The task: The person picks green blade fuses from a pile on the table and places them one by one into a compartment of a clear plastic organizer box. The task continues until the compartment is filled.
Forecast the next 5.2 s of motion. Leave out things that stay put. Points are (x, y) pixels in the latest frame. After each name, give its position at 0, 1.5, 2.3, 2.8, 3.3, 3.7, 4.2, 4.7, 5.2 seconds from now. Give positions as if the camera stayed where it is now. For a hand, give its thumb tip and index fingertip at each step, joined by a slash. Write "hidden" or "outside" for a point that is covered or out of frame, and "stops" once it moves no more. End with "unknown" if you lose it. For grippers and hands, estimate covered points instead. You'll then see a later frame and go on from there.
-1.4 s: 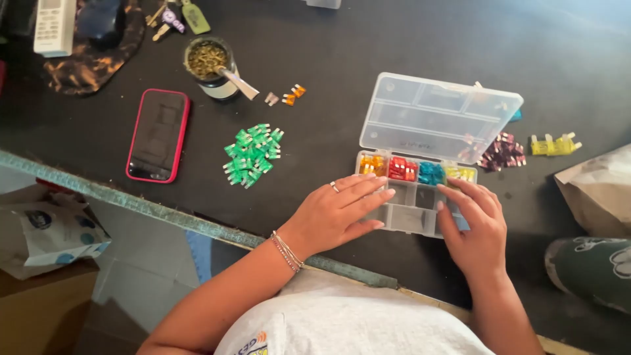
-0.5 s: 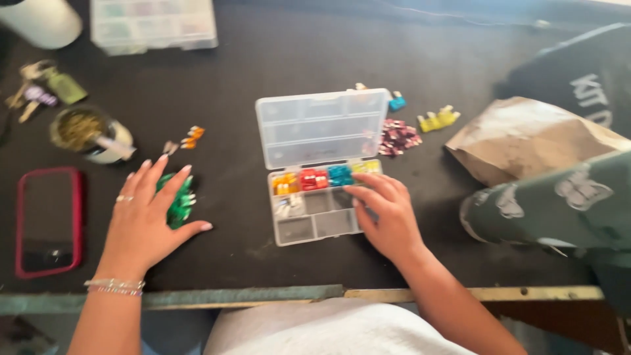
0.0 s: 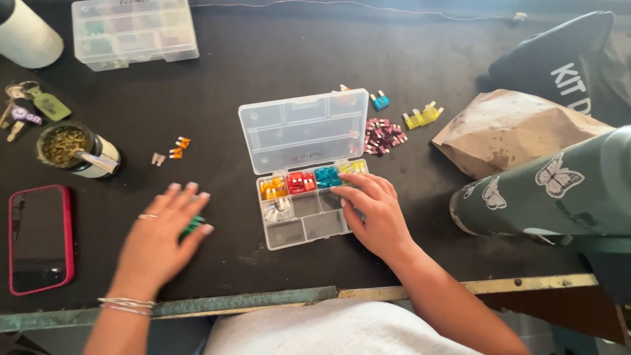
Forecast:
clear plastic organizer box with open lid: (311, 173) (281, 144) (287, 140) stops
pile of green blade fuses: (189, 227) (298, 230) (285, 233) stops
green blade fuse: hidden hidden hidden hidden (277, 157) (283, 168) (288, 171) stops
green blade fuse: hidden hidden hidden hidden hidden hidden hidden (308, 223) (315, 199)
left hand: (206, 227)/(206, 195) (310, 247)/(310, 232) (267, 233)/(266, 227) (263, 234)/(274, 226) (275, 163)/(276, 151) (278, 168)/(280, 159) (279, 169)/(279, 165) (281, 171)/(282, 168) (263, 158)/(267, 149)
right hand: (346, 200)/(334, 191) (300, 209)/(293, 168) (316, 223)/(313, 211) (311, 227)/(309, 216) (311, 230)/(312, 222) (309, 227)/(311, 219) (310, 226)/(312, 219) (311, 222)/(314, 216) (320, 198)/(319, 193)

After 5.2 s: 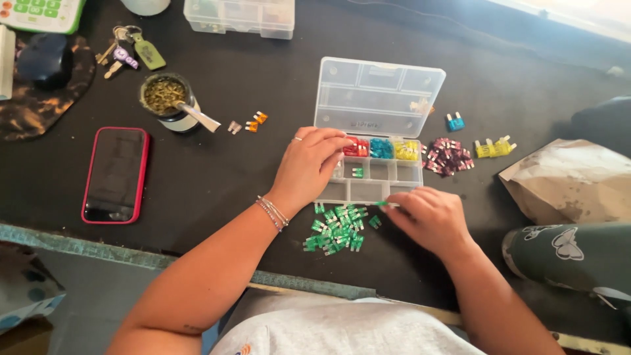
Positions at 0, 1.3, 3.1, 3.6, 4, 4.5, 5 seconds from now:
green blade fuse: (382, 204) (350, 175) hidden hidden hidden hidden hidden
left hand: (343, 152)/(350, 145) (335, 148)/(344, 134) (328, 151)/(334, 138) (353, 135)/(360, 126) (365, 175)/(365, 175) (365, 183)/(363, 183) (381, 198)/(379, 193)
right hand: (389, 204)/(390, 199) (369, 217)/(373, 211) (381, 198)/(374, 188) unknown

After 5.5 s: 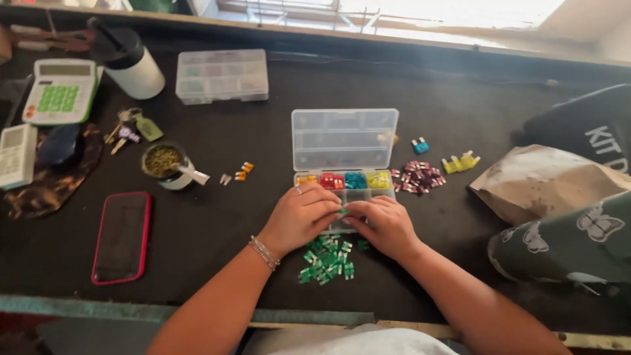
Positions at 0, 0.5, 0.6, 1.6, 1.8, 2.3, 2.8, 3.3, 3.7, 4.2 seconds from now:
green blade fuse: hidden hidden (347, 244) (355, 221) (353, 222) (352, 217) (335, 200) hidden hidden hidden
green blade fuse: (363, 245) (363, 245) (363, 245) (363, 245) (363, 245) (363, 245) (362, 247) (366, 248) (359, 215) (354, 222)
left hand: (342, 212)/(340, 210) (337, 205)/(334, 198) (336, 203)/(334, 199) (347, 221)/(345, 217) (347, 219)/(345, 217) (343, 214)/(343, 214) (329, 198)/(329, 193) (327, 197)/(328, 198) (352, 236)/(352, 221) (350, 219)/(348, 218)
right hand: (348, 215)/(348, 205) (362, 246)/(359, 235) (359, 252)/(356, 239) (363, 221)/(364, 219) (360, 221)/(364, 219) (358, 220)/(363, 217) (367, 254)/(365, 242) (367, 251)/(371, 244) (366, 220)/(367, 212) (360, 222)/(364, 220)

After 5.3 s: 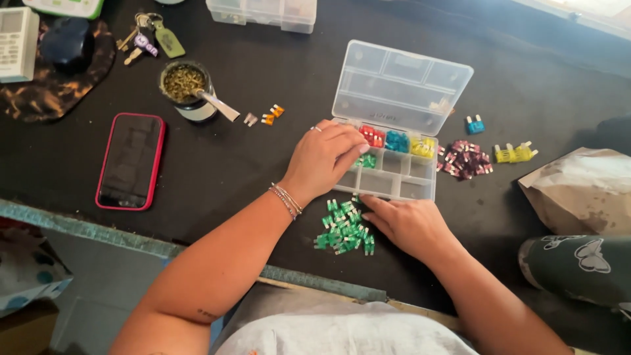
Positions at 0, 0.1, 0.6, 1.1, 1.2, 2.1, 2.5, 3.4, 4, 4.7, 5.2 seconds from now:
green blade fuse: hidden hidden hidden (396, 174) (394, 175) (372, 161) hidden hidden hidden hidden hidden
green blade fuse: hidden hidden hidden hidden hidden hidden hidden (380, 189) (374, 161) hidden hidden
green blade fuse: hidden hidden hidden hidden hidden hidden hidden hidden hidden (362, 230) (382, 198)
left hand: (366, 148)/(368, 144) (365, 150)/(366, 145) (360, 161)/(365, 143) (374, 171)/(382, 151) (383, 179)/(387, 159) (369, 166)/(371, 155) (368, 167)/(370, 164) (380, 190)/(376, 183) (367, 160)/(368, 154) (367, 162)/(367, 160) (384, 207)/(379, 188)
right hand: (370, 214)/(364, 198) (369, 216)/(366, 204) (372, 215)/(369, 209) (406, 175)/(402, 175) (404, 177)/(400, 177) (373, 222)/(374, 213) (361, 225)/(360, 217) (391, 196)/(387, 187) (378, 219)/(380, 210) (364, 243)/(365, 222) (390, 203)/(389, 196)

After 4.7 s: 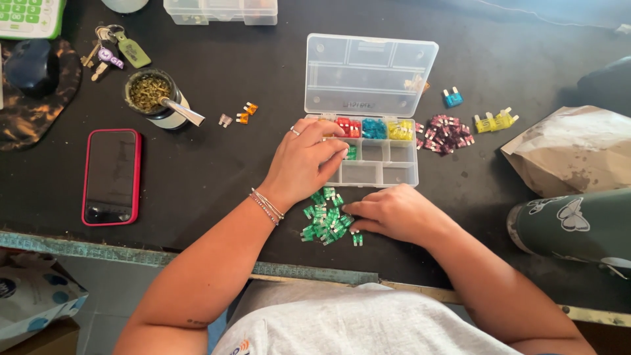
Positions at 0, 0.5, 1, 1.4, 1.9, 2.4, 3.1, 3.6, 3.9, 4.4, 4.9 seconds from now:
green blade fuse: (347, 219) (361, 185) (362, 181) (352, 150) hidden hidden hidden hidden hidden hidden hidden
green blade fuse: hidden hidden hidden hidden hidden (342, 197) (365, 170) (351, 150) hidden hidden hidden
green blade fuse: hidden hidden hidden hidden hidden hidden hidden hidden (346, 216) (347, 222) (366, 185)
left hand: (342, 151)/(342, 149) (362, 194)/(356, 176) (358, 179)/(356, 174) (345, 154)/(342, 151) (342, 151)/(342, 148) (351, 162)/(351, 157) (348, 158)/(348, 155) (346, 151)/(348, 144) (343, 147)/(344, 144) (350, 159)/(348, 155) (362, 187)/(363, 181)
right hand: (350, 231)/(350, 211) (370, 189)/(368, 182) (374, 182)/(373, 178) (361, 196)/(360, 194) (346, 209)/(345, 201) (352, 205)/(351, 198) (377, 178)/(375, 169) (372, 182)/(368, 174) (357, 219)/(356, 200) (349, 223)/(353, 215) (372, 188)/(371, 180)

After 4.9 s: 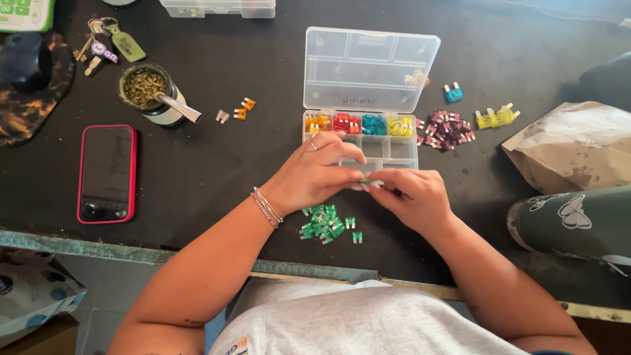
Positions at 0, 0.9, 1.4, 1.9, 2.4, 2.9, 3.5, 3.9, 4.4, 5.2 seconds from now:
green blade fuse: (366, 181) (349, 146) hidden hidden hidden hidden hidden hidden hidden hidden
green blade fuse: hidden hidden hidden hidden (337, 201) (364, 176) (348, 148) hidden hidden hidden
green blade fuse: hidden hidden hidden hidden hidden hidden hidden hidden (337, 216) (363, 176)
left hand: (362, 184)/(362, 177) (341, 147)/(340, 145) (340, 147)/(343, 142) (340, 146)/(341, 143) (346, 153)/(345, 149) (357, 176)/(358, 170) (337, 144)/(340, 140) (338, 145)/(340, 142) (339, 145)/(340, 143) (355, 180)/(358, 160)
right hand: (371, 185)/(371, 177) (354, 209)/(356, 195) (332, 216)/(326, 189) (336, 208)/(330, 192) (343, 203)/(339, 196) (374, 176)/(371, 171) (337, 219)/(335, 196) (337, 221)/(334, 204) (337, 224)/(328, 201) (369, 178)/(374, 170)

